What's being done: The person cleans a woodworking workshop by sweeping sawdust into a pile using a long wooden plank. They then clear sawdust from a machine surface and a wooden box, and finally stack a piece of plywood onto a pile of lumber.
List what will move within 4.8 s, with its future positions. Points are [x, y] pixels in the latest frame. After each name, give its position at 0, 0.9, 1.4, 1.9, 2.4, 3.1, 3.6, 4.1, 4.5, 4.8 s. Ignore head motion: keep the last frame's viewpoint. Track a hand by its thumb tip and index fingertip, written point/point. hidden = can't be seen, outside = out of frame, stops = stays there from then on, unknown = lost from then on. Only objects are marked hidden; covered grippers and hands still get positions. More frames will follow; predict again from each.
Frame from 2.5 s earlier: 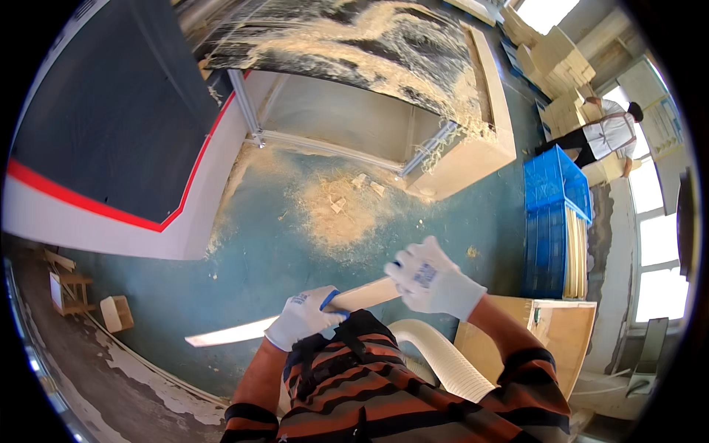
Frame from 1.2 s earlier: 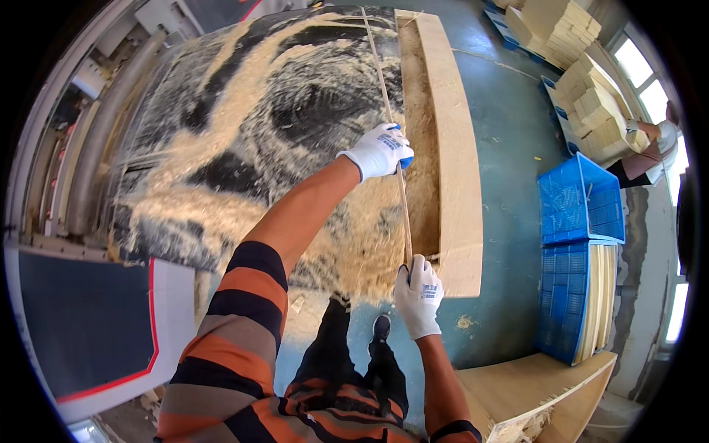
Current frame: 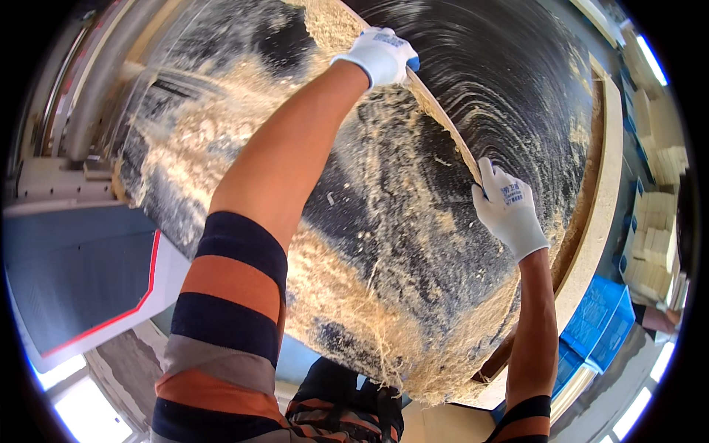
long wooden plank: [399, 64] [270, 254] [267, 303] [314, 337] [522, 307] [464, 320] [319, 362] [251, 392] [224, 396] [211, 386]
left hand: [402, 68]/[411, 64] [305, 260]/[298, 239] [291, 306]/[286, 291] [332, 334]/[333, 321] [525, 313]/[530, 307] [454, 306]/[475, 301] [325, 369]/[342, 368] [266, 416]/[274, 416] [232, 414]/[238, 417] [208, 398]/[212, 397]
right hand: [483, 184]/[488, 174] [424, 315]/[417, 298] [416, 326]/[408, 312] [472, 381]/[472, 374] [520, 381]/[525, 381] [480, 389]/[484, 384] [394, 425]/[396, 422] outside outside [212, 427]/[222, 426]

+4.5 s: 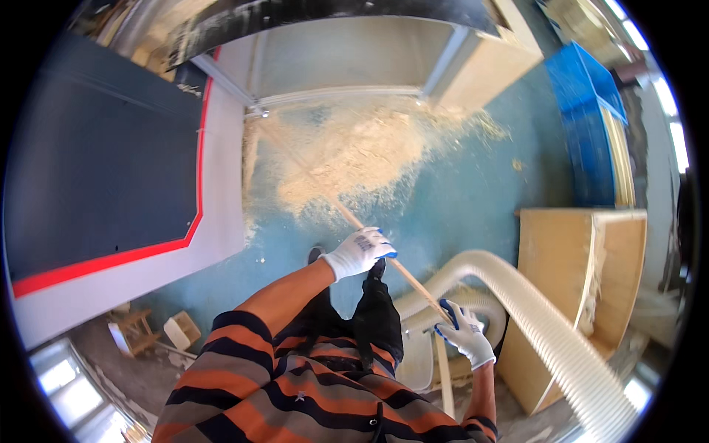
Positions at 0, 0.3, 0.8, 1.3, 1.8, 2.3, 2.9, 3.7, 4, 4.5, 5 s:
long wooden plank: [354, 221] [326, 270] [304, 301] [275, 342] [220, 345] [217, 331] [212, 279] [201, 251] [206, 246] [241, 254] [237, 267]
left hand: [381, 254]/[391, 253] [331, 298]/[336, 289] [239, 336]/[244, 332] [237, 351]/[240, 349] [216, 341]/[217, 344] [216, 318]/[217, 316] [208, 266]/[208, 265] [200, 239]/[199, 236] [205, 233]/[204, 230] [247, 249]/[246, 245] [239, 259]/[239, 257]
right hand: [439, 328]/[447, 305] [361, 360]/[372, 353] [310, 381]/[323, 378] [279, 409]/[295, 403] [226, 402]/[237, 397] [239, 376]/[247, 369] [235, 317]/[235, 312] [214, 285]/[216, 281] [217, 281]/[220, 277] [236, 288]/[241, 287] [252, 301]/[254, 298]

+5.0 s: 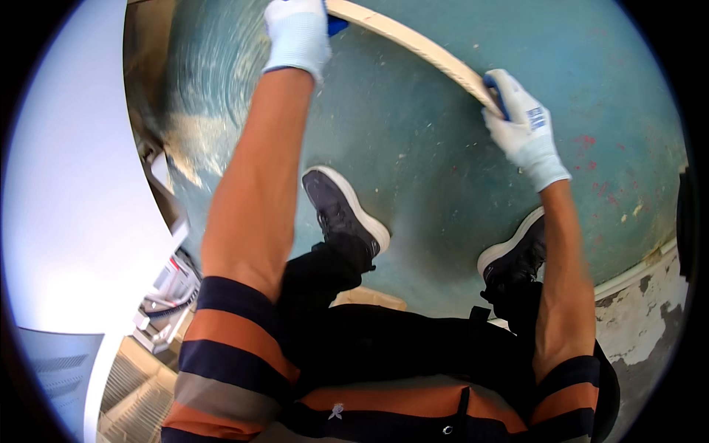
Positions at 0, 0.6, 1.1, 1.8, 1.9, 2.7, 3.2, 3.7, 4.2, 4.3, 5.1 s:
long wooden plank: [338, 9] outside [322, 114] [286, 95] [285, 100] [227, 83] [251, 30] outside outside outside hidden
left hand: outside outside [303, 113]/[309, 113] [262, 83]/[265, 90] [258, 91]/[260, 96] [217, 73]/[215, 79] [246, 15]/[244, 25] outside outside outside unknown
right hand: [494, 105]/[493, 83] [632, 101]/[622, 58] [480, 58]/[448, 37] [439, 125]/[424, 106] [430, 127]/[416, 109] [306, 126]/[303, 110] [344, 103]/[347, 91] [411, 116]/[419, 105] [575, 92]/[572, 60] [613, 94]/[604, 63] unknown

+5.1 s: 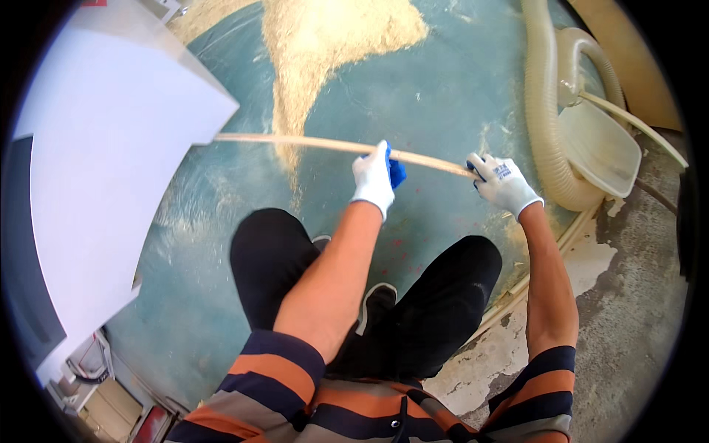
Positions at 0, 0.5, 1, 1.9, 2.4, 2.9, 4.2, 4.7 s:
long wooden plank: [360, 148] [356, 126] [360, 167] [320, 57] [286, 72] [283, 59] [275, 58] [313, 31]
pile of sawdust: [332, 33] [332, 33] [332, 33] [332, 33] [332, 33] [341, 29] [338, 30] [347, 22]
left hand: [386, 142]/[385, 151] [390, 116]/[393, 124] [387, 144]/[392, 150] [351, 67]/[353, 76] [290, 78]/[292, 86] [301, 63]/[301, 72] [288, 59]/[281, 71] [324, 35]/[319, 45]
right hand: [482, 178]/[478, 167] [482, 129]/[474, 117] [454, 120]/[444, 116] [424, 101]/[422, 94] [365, 93]/[363, 85] [368, 90]/[366, 85] [343, 102]/[338, 97] [372, 84]/[372, 81]

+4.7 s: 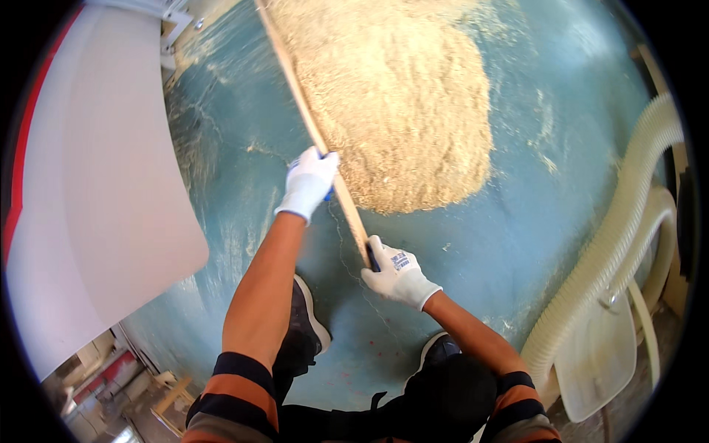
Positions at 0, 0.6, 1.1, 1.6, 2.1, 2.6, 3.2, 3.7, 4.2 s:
long wooden plank: [319, 144] [331, 218] hidden hidden hidden outside outside hidden hidden
pile of sawdust: [388, 105] [382, 34] stops
left hand: [335, 154]/[327, 164] [349, 200]/[347, 216] outside unknown
right hand: [368, 270]/[376, 252] [436, 403]/[465, 357] unknown

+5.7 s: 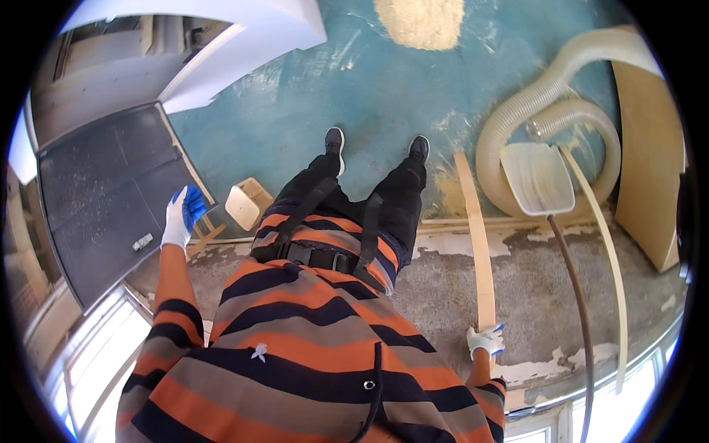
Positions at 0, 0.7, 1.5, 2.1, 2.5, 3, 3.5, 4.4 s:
long wooden plank: [482, 255] [336, 190] [179, 103] [173, 60] [164, 75] [168, 63] [150, 73] [158, 67]
gray vented machine door: [116, 199] [79, 148] stops
left hand: [186, 189]/[192, 190] [267, 166]/[275, 174] [187, 81]/[197, 89] [195, 38]/[197, 47] [186, 53]/[194, 59] [187, 37]/[195, 43] [172, 65]/[177, 66] [179, 52]/[185, 52]
right hand: [476, 332]/[502, 325] [351, 343]/[376, 337] [188, 183]/[214, 165] [152, 86]/[157, 93] [131, 125]/[148, 122] [146, 88]/[151, 95] [133, 113]/[126, 121] [140, 91]/[133, 96]

